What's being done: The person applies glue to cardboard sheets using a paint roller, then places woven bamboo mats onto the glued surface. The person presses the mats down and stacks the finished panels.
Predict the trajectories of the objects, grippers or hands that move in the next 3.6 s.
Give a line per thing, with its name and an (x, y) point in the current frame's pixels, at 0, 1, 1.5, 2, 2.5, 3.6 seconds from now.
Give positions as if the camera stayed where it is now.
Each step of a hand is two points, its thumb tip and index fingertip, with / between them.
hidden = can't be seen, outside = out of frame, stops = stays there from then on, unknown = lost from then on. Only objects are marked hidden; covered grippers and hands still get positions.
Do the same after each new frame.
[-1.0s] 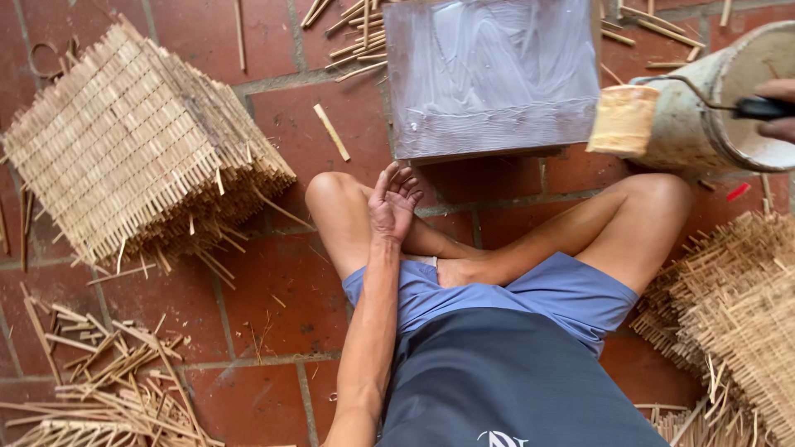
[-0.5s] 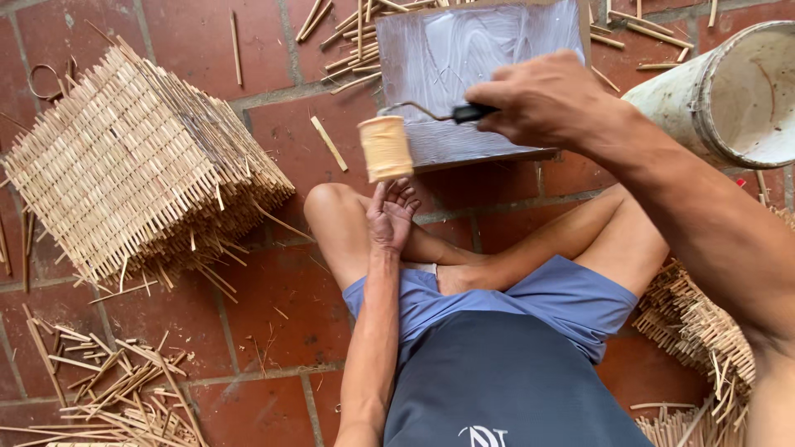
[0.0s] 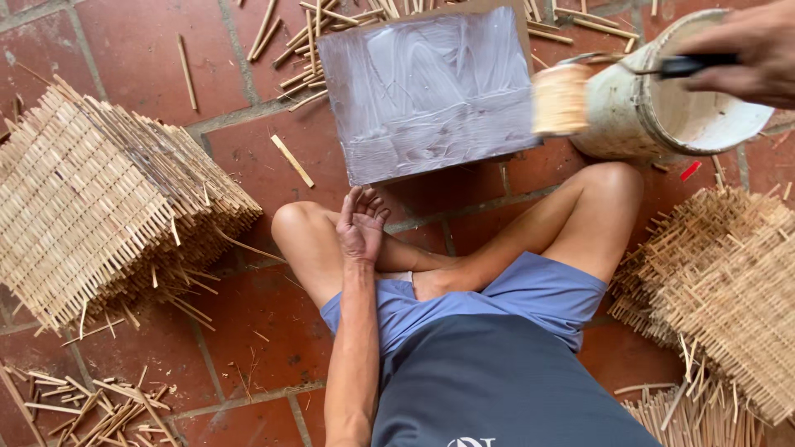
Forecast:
paint roller with black handle: (602, 84) (606, 39) (395, 47) (560, 5) (396, 22) (691, 148)
left hand: (347, 195)/(359, 186) (352, 199)/(364, 188) (353, 194)/(366, 182) (353, 197)/(363, 185) (353, 195)/(365, 181) (268, 232)/(288, 245)
right hand: (692, 85)/(679, 61) (659, 41)/(651, 16) (469, 33)/(461, 19) (619, 4)/outside (463, 10)/outside (658, 220)/(690, 198)

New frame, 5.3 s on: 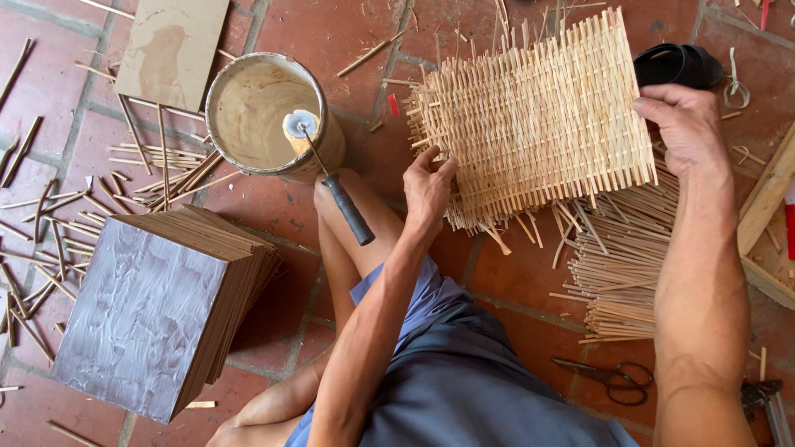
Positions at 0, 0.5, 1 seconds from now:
woven bamboo mat: (540, 118) (605, 89) (310, 135)
left hand: (454, 161)/(438, 147) (462, 155)/(458, 141) (187, 306)/(173, 297)
right hand: (637, 106)/(638, 96) (694, 101)/(691, 90) (298, 107)/(297, 100)

